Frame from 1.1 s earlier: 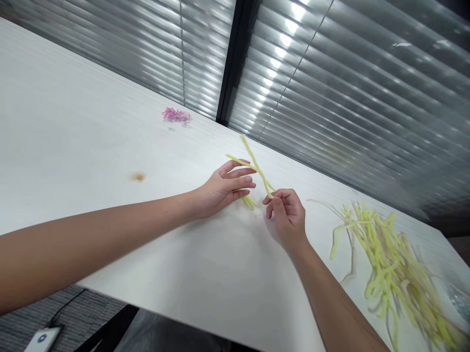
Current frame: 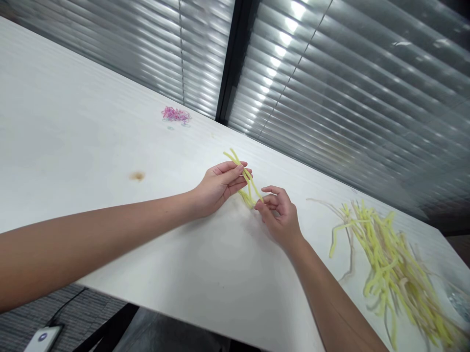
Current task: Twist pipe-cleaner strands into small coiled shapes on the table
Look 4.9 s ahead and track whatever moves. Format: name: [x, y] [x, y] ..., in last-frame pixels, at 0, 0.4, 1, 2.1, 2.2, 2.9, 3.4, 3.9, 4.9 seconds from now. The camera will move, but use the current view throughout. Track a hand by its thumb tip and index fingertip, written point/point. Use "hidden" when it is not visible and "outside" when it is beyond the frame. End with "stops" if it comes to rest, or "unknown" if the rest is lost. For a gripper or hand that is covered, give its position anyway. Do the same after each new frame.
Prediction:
yellow pipe cleaner: [250, 182] [251, 180] [252, 181] [254, 183] [255, 188] [254, 209] [254, 200] [258, 190] [252, 189]
left hand: [244, 166]/[247, 166] [243, 165]/[245, 166] [244, 166]/[245, 166] [248, 169]/[249, 172] [250, 172]/[251, 176] [259, 194]/[254, 199] [259, 193]/[257, 197] [261, 213]/[261, 202] [259, 194]/[260, 203]
right hand: [257, 205]/[262, 194] [257, 203]/[264, 193] [256, 203]/[263, 192] [259, 207]/[264, 191] [258, 209]/[262, 192] [260, 214]/[252, 210] [256, 210]/[253, 207] [258, 205]/[261, 206] [256, 208]/[258, 208]

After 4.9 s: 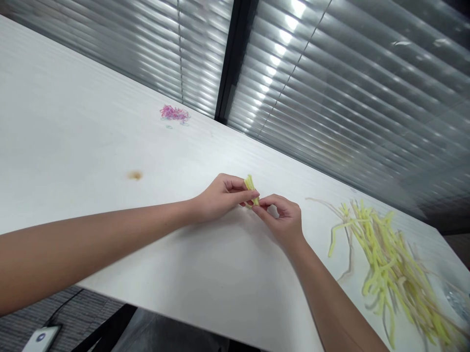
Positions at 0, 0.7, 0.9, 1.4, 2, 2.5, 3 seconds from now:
yellow pipe cleaner: [252, 190] [251, 188] [251, 190] [248, 182] [244, 200] [245, 205] [210, 183]
folded yellow pipe cleaner: [248, 200] [248, 200] [248, 200] [248, 200] [245, 205] [246, 209] [210, 187]
left hand: [259, 194]/[260, 204] [259, 198]/[257, 206] [259, 199]/[258, 206] [253, 186]/[255, 191] [236, 198]/[250, 195] [237, 200]/[243, 203] [192, 177]/[205, 179]
right hand: [256, 208]/[258, 209] [255, 206]/[255, 204] [256, 206]/[254, 207] [252, 208]/[257, 195] [276, 192]/[273, 182] [282, 186]/[276, 183] [289, 188]/[279, 194]

